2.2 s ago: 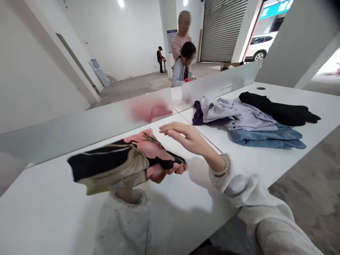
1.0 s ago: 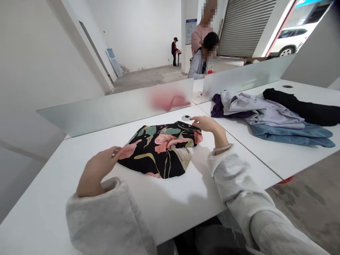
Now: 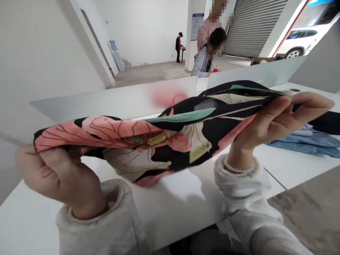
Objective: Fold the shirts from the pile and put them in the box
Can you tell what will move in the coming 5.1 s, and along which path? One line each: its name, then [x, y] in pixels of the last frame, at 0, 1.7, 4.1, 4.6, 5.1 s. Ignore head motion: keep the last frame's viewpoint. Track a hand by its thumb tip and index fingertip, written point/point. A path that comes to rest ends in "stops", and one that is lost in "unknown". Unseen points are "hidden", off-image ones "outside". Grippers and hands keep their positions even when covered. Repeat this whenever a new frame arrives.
black floral shirt: [166, 138] [132, 148] [122, 201] [104, 196] [136, 201]
right hand: [283, 95]/[273, 101] [187, 63]/[191, 60] [219, 137]/[232, 135] [178, 22]/[177, 29] [176, 184]/[166, 178]

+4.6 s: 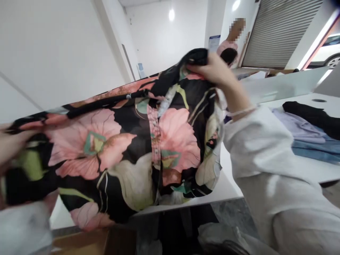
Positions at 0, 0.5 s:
black floral shirt: [141, 152] [153, 175]
right hand: [185, 67]/[186, 67] [183, 164]/[176, 160]

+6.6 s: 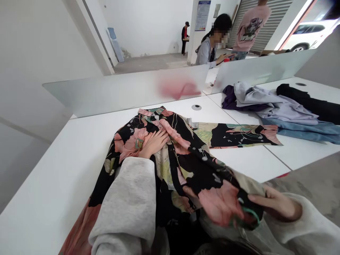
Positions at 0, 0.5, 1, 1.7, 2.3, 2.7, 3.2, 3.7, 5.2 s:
right hand: [246, 191]/[243, 191] [245, 176]/[242, 169] [161, 128]/[157, 124] [157, 122]/[156, 119] [164, 124]/[161, 123] [152, 112]/[151, 113] [154, 109]/[153, 110] [155, 108]/[152, 108] [154, 114]/[153, 115]

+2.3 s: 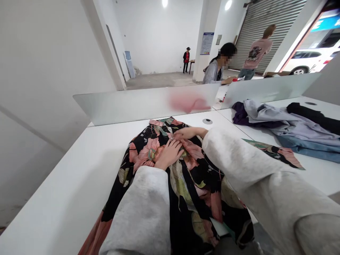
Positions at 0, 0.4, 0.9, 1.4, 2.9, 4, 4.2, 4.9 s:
black floral shirt: [178, 176] [173, 173] [174, 172] [173, 172] [173, 170] [173, 169] [173, 169] [174, 171]
right hand: [177, 136]/[174, 135] [166, 123]/[164, 124] [167, 121]/[165, 121] [169, 119]/[165, 120] [167, 126]/[165, 126] [170, 119]/[168, 119] [168, 119]/[165, 118] [163, 127]/[161, 122]

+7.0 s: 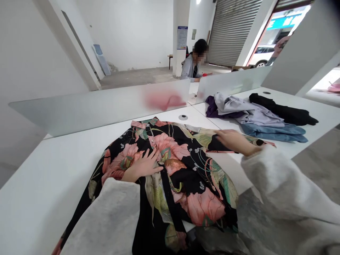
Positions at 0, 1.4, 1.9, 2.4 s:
left hand: [164, 167]/[161, 151] [157, 160]/[154, 149] unknown

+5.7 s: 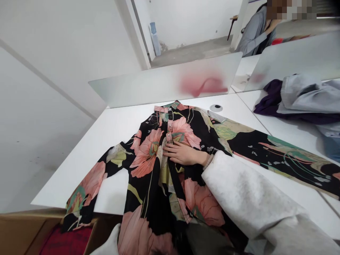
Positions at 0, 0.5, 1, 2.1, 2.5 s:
black floral shirt: hidden [171, 162] [169, 159] [163, 153] [164, 153]
right hand: [170, 160]/[162, 154] [171, 160]/[163, 154] [170, 155]/[164, 148] [165, 144]/[160, 138] [165, 145]/[160, 139]

